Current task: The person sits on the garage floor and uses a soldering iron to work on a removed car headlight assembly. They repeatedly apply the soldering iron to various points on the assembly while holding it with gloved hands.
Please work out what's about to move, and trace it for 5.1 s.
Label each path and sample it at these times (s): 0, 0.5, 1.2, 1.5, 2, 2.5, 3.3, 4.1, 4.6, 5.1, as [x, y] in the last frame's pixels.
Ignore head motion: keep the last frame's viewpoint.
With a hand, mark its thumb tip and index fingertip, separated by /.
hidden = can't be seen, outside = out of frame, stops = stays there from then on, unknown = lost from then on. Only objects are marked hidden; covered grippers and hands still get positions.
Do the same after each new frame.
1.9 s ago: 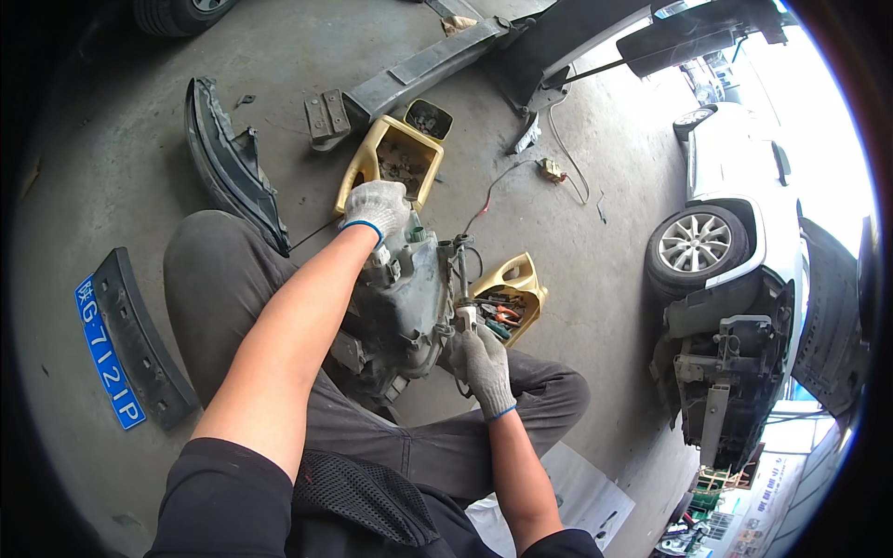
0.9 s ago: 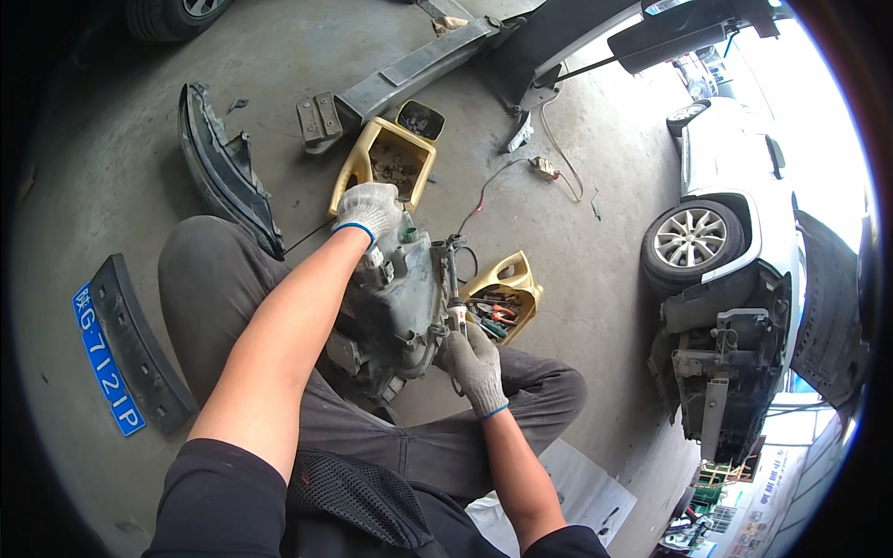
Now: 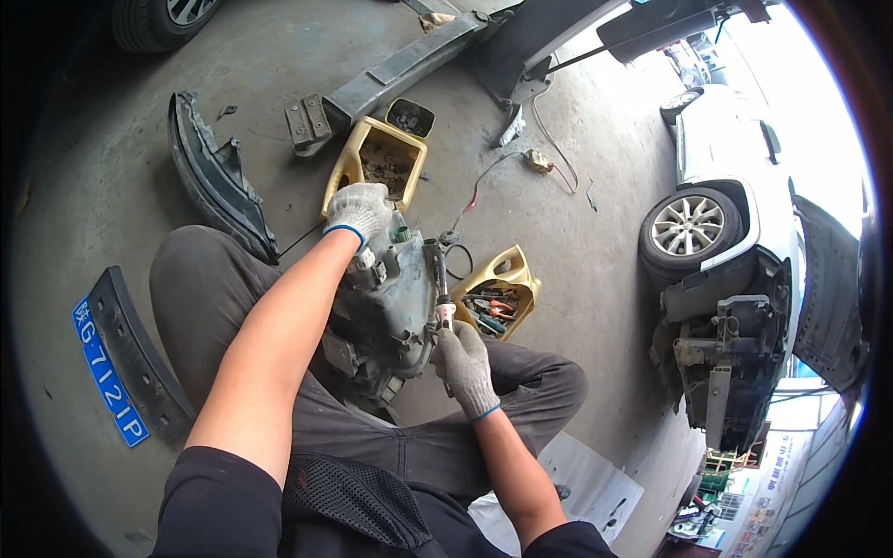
soldering iron with white collar: [445, 311] [442, 307] [436, 306] [434, 306] [433, 306] [437, 302] [430, 299] [461, 310] [477, 307] [476, 302]
grey car headlight assembly: [386, 311] [384, 311] [384, 312] [384, 312] [383, 311] [382, 312] [382, 311] [387, 308] [382, 297] [373, 295]
left hand: [388, 201]/[381, 202] [386, 201]/[381, 202] [387, 202]/[382, 203] [386, 202]/[380, 201] [387, 202]/[380, 201] [384, 202]/[379, 200] [384, 202]/[380, 201] [380, 201]/[377, 200] [370, 197]/[367, 195] [363, 195]/[364, 192]
right hand: [445, 330]/[440, 333] [437, 324]/[433, 326] [428, 321]/[422, 329] [425, 321]/[420, 327] [426, 321]/[420, 326] [431, 314]/[423, 318] [424, 311]/[413, 313] [459, 336]/[467, 325] [479, 330]/[487, 316] [478, 316]/[483, 312]

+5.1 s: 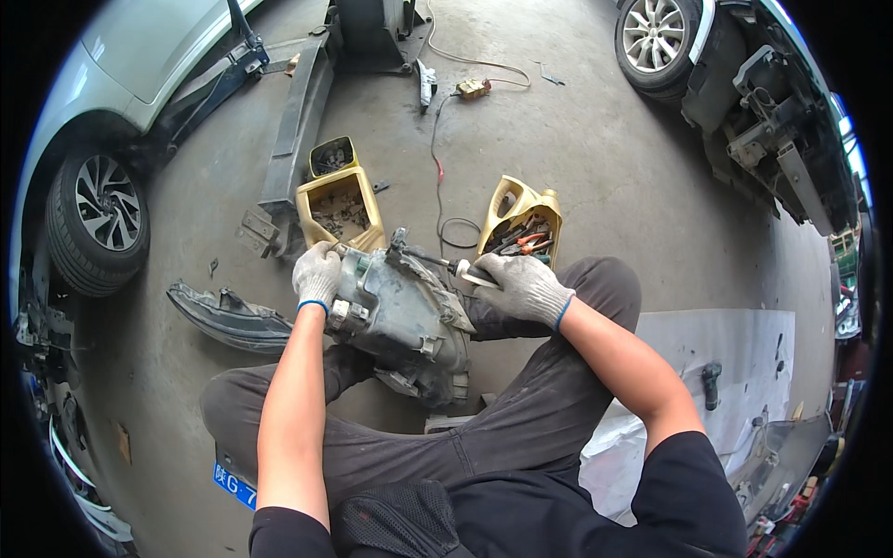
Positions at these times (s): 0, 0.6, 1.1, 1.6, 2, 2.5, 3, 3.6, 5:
soldering iron with white collar: [467, 271] [467, 268] [468, 254] [467, 251] [467, 250] [464, 247] [479, 236] [447, 259] [431, 300]
grey car headlight assembly: [400, 317] [401, 316] [400, 317] [399, 316] [400, 317] [397, 316] [393, 319] [370, 313] [373, 317]
left hand: [331, 252]/[333, 247] [330, 253]/[332, 249] [330, 253]/[332, 250] [330, 254]/[332, 250] [330, 254]/[332, 250] [331, 254]/[334, 248] [320, 257]/[324, 251] [311, 253]/[311, 247] [316, 254]/[315, 247]
right hand: [473, 283]/[485, 273] [473, 279]/[486, 266] [489, 272]/[491, 250] [489, 269]/[490, 247] [492, 266]/[491, 244] [495, 256]/[487, 242] [488, 249]/[505, 247] [456, 286]/[454, 285] [433, 324]/[434, 338]

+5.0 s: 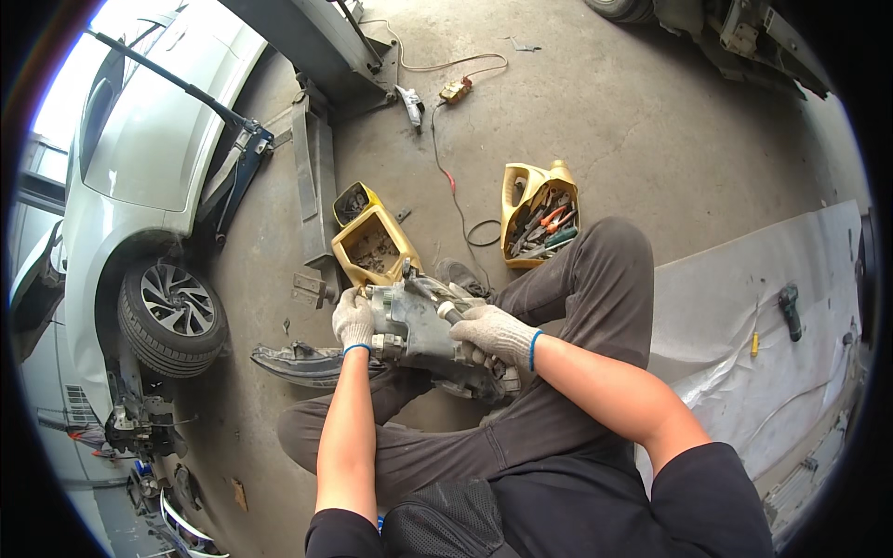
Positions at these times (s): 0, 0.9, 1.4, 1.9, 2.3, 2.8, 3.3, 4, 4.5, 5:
soldering iron with white collar: [448, 311] [452, 309] [449, 310] [457, 297] [462, 294] [455, 305] [442, 318] [437, 328] stops
grey car headlight assembly: [424, 335] [425, 335] [427, 336] [431, 331] [435, 330] [432, 334] [442, 327] stops
right hand: [453, 333]/[461, 344] [465, 333]/[469, 335] [459, 334]/[464, 338] [465, 311]/[472, 300] [461, 312]/[475, 302] [457, 319]/[463, 299] [440, 335]/[445, 335] [430, 350]/[445, 348] [432, 350]/[454, 342] [437, 349]/[458, 338]

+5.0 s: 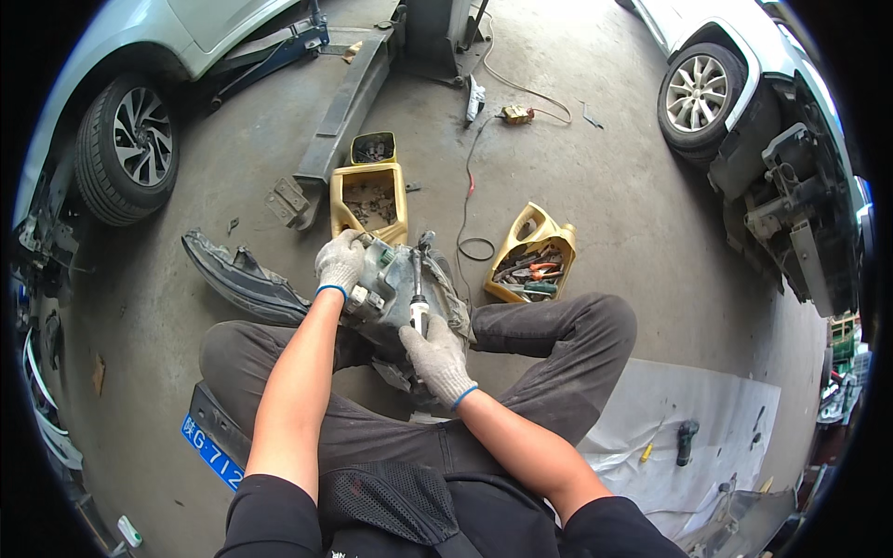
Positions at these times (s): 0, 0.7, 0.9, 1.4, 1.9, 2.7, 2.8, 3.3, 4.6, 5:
soldering iron with white collar: [419, 310] [417, 311] [418, 311] [417, 309] [417, 308] [421, 308] [414, 308] [416, 307] [482, 284] [477, 287]
right hand: [407, 330]/[426, 329] [406, 329]/[424, 330] [407, 330]/[424, 330] [407, 327]/[421, 327] [405, 326]/[417, 328] [409, 325]/[413, 332] [406, 325]/[409, 332] [404, 324]/[409, 329] [481, 294]/[494, 288] [483, 300]/[491, 291]

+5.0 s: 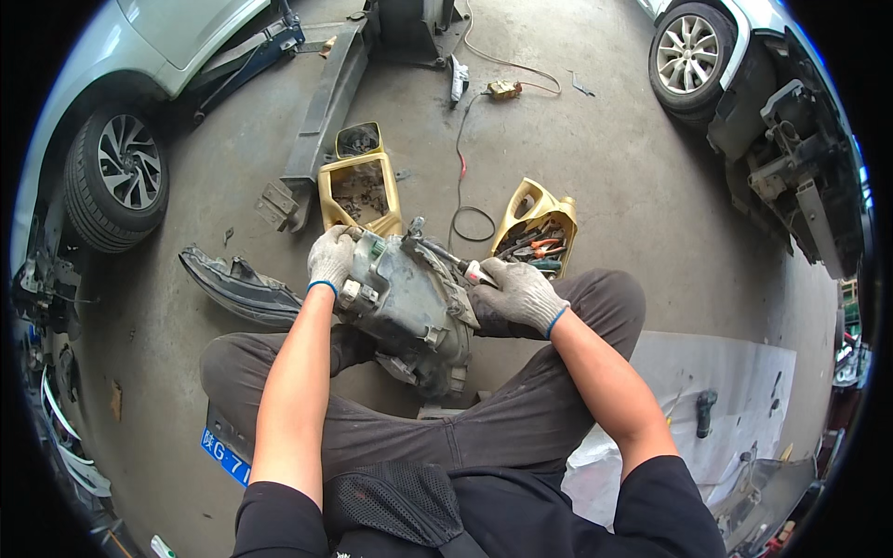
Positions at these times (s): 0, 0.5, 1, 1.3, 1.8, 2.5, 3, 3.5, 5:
right hand: [481, 284]/[490, 274] [477, 278]/[489, 270] [477, 278]/[489, 267] [477, 277]/[488, 266] [479, 285]/[487, 273] [481, 283]/[488, 270] [479, 285]/[487, 276] [473, 284]/[483, 276] [460, 282]/[469, 290]

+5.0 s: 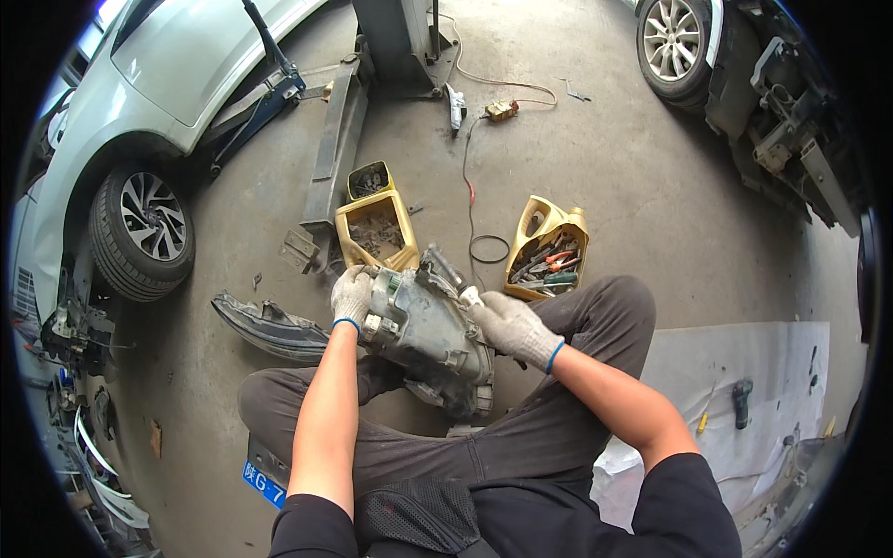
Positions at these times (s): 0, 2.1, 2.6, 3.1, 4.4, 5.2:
soldering iron with white collar: [472, 297] [384, 325] stops
right hand: [470, 307]/[481, 313] [369, 333]/[367, 349] stops

